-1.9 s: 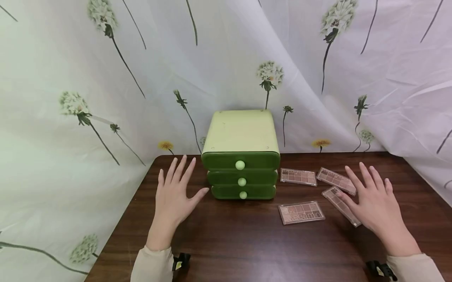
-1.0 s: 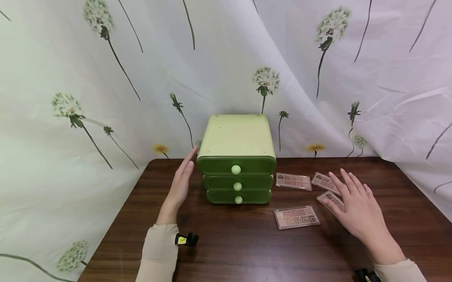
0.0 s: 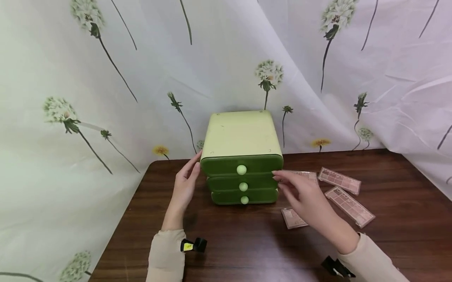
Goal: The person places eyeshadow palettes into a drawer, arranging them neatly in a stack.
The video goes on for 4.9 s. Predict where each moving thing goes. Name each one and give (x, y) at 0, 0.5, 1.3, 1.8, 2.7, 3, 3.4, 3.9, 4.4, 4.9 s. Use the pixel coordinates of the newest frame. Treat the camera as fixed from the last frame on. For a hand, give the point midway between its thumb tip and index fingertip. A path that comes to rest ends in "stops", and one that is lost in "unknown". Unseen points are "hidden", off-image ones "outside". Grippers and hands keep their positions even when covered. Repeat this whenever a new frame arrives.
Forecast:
green top drawer with round knob: (242, 164) (242, 164) (241, 166) (242, 175) (243, 189) (244, 196) (244, 202) stops
right hand: (267, 180) (239, 175) (231, 175) (230, 186) (232, 204) (234, 211) (235, 217) (236, 220) (268, 231) (301, 217)

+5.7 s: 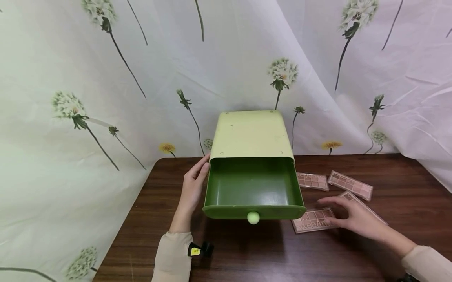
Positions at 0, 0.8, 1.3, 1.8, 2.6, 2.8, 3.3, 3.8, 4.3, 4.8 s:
clear-cased eyeshadow palette: (314, 220) (314, 221) (314, 222) (318, 223) (339, 216) (344, 216) (351, 212) (344, 205) (325, 197) (293, 188)
right hand: (311, 210) (306, 222) (308, 224) (313, 222) (336, 221) (342, 223) (348, 220) (341, 211) (322, 204) (290, 195)

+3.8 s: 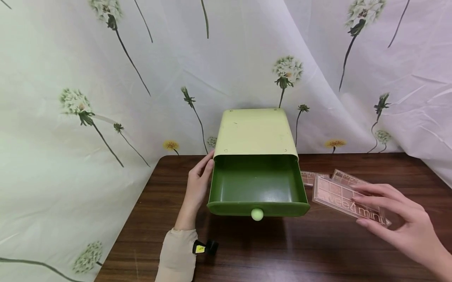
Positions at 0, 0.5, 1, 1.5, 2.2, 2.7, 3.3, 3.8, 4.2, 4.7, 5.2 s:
clear-cased eyeshadow palette: (349, 201) (330, 193) (299, 184) (271, 181) (261, 184) stops
right hand: (345, 209) (326, 201) (295, 192) (267, 187) (254, 188) (253, 191) (256, 191) (274, 184) (301, 184) (331, 189) (354, 199)

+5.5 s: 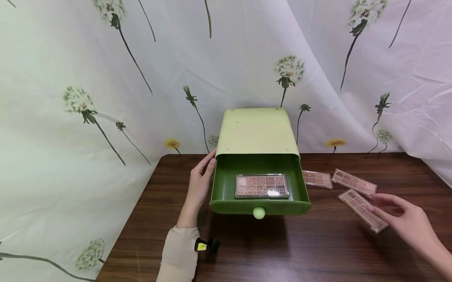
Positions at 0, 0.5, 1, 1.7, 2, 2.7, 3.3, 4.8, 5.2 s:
clear-cased eyeshadow palette: (363, 211) (363, 211) (363, 210) (363, 209) (367, 207) (366, 200) (358, 189) (286, 175) (270, 175)
right hand: (360, 202) (358, 204) (354, 206) (354, 206) (356, 204) (356, 201) (347, 199) (280, 185) (263, 183)

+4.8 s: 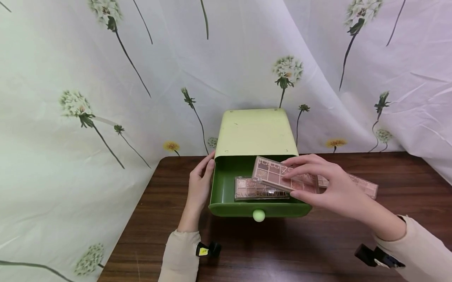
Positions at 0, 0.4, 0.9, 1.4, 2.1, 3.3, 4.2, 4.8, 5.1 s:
clear-cased eyeshadow palette: (285, 177) (270, 177) (263, 180) (262, 185) stops
right hand: (279, 187) (263, 184) (257, 187) (255, 192) (255, 193) (305, 170) (334, 176) (341, 179) (345, 177)

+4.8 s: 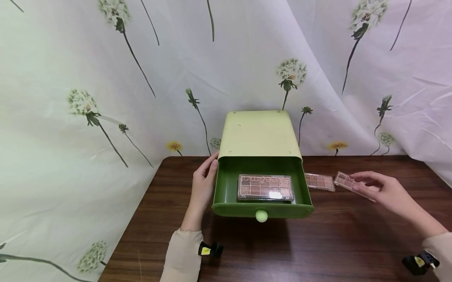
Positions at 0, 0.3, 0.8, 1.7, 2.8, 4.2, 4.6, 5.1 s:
clear-cased eyeshadow palette: (356, 186) (356, 187) (356, 187) (357, 187) (357, 186) (355, 187) (350, 189) (331, 186)
right hand: (343, 181) (347, 180) (347, 180) (347, 186) (350, 184) (352, 195) (346, 199) (320, 199)

